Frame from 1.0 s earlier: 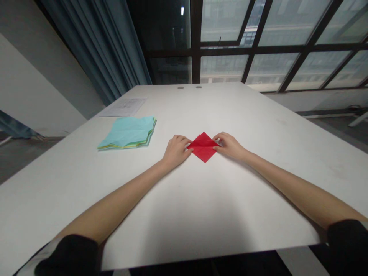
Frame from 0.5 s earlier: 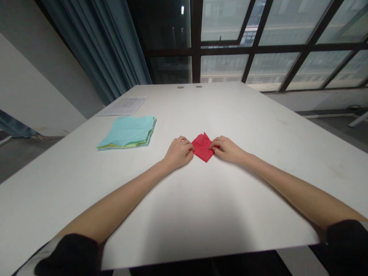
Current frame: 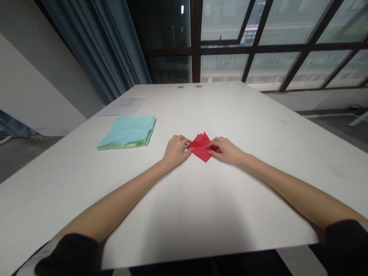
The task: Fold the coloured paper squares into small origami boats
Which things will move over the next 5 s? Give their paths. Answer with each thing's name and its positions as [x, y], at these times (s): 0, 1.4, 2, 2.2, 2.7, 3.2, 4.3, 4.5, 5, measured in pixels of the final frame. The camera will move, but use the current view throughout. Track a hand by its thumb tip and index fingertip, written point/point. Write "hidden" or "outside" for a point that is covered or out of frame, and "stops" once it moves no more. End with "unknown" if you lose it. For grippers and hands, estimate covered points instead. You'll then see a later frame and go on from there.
red origami paper boat: [202, 147] [201, 144] [202, 135] [203, 134] [204, 135] [203, 145] [203, 150] stops
left hand: [191, 149]/[192, 144] [192, 143]/[190, 144] [196, 143]/[190, 132] [196, 143]/[190, 132] [187, 140]/[184, 132] [192, 145]/[192, 143] [190, 149]/[196, 149] [192, 151]/[196, 152] [193, 150]/[192, 143]
right hand: [210, 152]/[207, 149] [207, 155]/[206, 155] [209, 143]/[217, 133] [208, 141]/[216, 134] [216, 142]/[210, 132] [205, 159]/[204, 152] [219, 148]/[209, 150] [215, 149]/[208, 152] [207, 157]/[204, 152]

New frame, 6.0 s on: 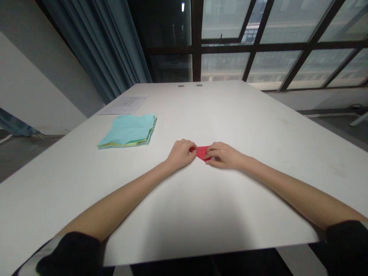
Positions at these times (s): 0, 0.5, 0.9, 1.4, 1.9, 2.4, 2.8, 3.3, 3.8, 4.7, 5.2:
red origami paper boat: [203, 153] [199, 155] [199, 152] [203, 143] [203, 143] [203, 143] [204, 144] [204, 147] [206, 147] [208, 143] [203, 150]
left hand: [195, 151]/[197, 151] [197, 152]/[196, 144] [199, 151]/[204, 147] [205, 143]/[201, 139] [205, 144]/[200, 136] [206, 146]/[198, 136] [203, 147]/[197, 134] [201, 148]/[199, 136] [201, 148]/[200, 136] [200, 144]/[204, 138] [200, 149]/[204, 141]
right hand: [208, 163]/[205, 161] [211, 163]/[203, 164] [206, 160]/[203, 161] [203, 151]/[203, 144] [205, 148]/[203, 141] [206, 147]/[202, 141] [209, 145]/[203, 139] [207, 149]/[202, 136] [213, 146]/[205, 130] [213, 141]/[206, 135] [210, 147]/[202, 141]

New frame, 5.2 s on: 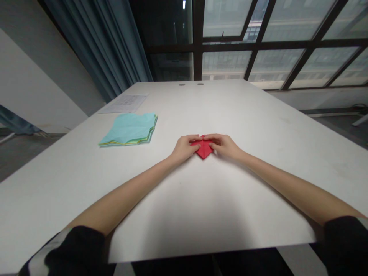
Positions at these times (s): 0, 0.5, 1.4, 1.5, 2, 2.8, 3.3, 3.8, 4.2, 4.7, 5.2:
left hand: [200, 146]/[204, 139] [203, 152]/[206, 150] [199, 147]/[204, 141] [198, 147]/[204, 141] [199, 150]/[204, 150] [195, 157]/[205, 149] [195, 147]/[199, 145] [197, 142]/[199, 140] [199, 148]/[200, 147] [198, 150]/[202, 150] [203, 156]/[207, 156]
right hand: [210, 145]/[202, 139] [209, 148]/[206, 147] [210, 145]/[208, 146] [210, 144]/[207, 142] [208, 147]/[206, 146] [213, 149]/[208, 149] [219, 152]/[206, 147] [214, 142]/[210, 140] [214, 148]/[213, 147] [213, 155]/[210, 150] [212, 154]/[211, 154]

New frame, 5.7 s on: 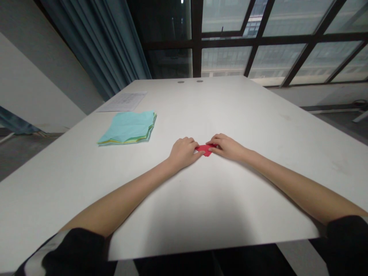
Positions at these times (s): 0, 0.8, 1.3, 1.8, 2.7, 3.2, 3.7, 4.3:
red origami paper boat: [206, 150] [203, 139] [203, 142] [204, 138] [207, 147] [207, 148] [205, 139] [204, 138]
left hand: [204, 152]/[198, 149] [204, 139]/[200, 141] [199, 142]/[199, 137] [198, 137]/[200, 135] [205, 143]/[204, 141] [203, 141]/[203, 141] [198, 134]/[196, 130] [202, 140]/[200, 135]
right hand: [209, 150]/[206, 146] [203, 148]/[206, 143] [207, 144]/[204, 136] [211, 137]/[207, 135] [206, 140]/[206, 139] [210, 141]/[209, 142] [212, 136]/[211, 137] [208, 137]/[208, 138]

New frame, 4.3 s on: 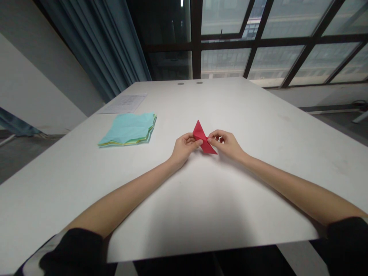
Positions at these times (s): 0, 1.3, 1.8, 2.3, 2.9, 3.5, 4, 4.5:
red origami paper boat: [204, 140] [203, 145] [207, 148] [193, 147] [200, 145] [234, 107] [229, 107] [229, 106]
left hand: [203, 142]/[200, 137] [201, 142]/[200, 141] [197, 145]/[199, 144] [195, 147]/[197, 143] [196, 144]/[196, 139] [195, 147]/[190, 135] unknown
right hand: [209, 139]/[208, 140] [208, 149]/[210, 149] [211, 152]/[210, 146] [205, 146]/[205, 146] [209, 145]/[208, 144] [237, 108]/[236, 108] [234, 109]/[233, 108] [224, 116]/[222, 111]

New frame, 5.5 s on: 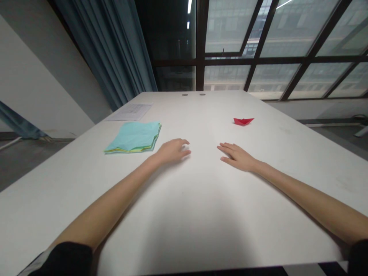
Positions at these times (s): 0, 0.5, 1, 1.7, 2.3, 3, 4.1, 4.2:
light blue paper square: [135, 136] [137, 135] [149, 121] [190, 164] [208, 158] [212, 153] [213, 158] [213, 158]
left hand: [189, 152]/[188, 145] [150, 145]/[145, 143] [156, 123]/[155, 122] [190, 171]/[194, 161] [203, 165]/[205, 152] [194, 152]/[191, 148] [189, 150]/[195, 151] [196, 150]/[202, 150]
right hand: [222, 159]/[217, 147] [220, 160]/[217, 148] [220, 159]/[216, 148] [219, 155]/[214, 145] [224, 156]/[219, 152] [227, 153]/[228, 145] [237, 148]/[227, 150] [231, 149]/[222, 147]

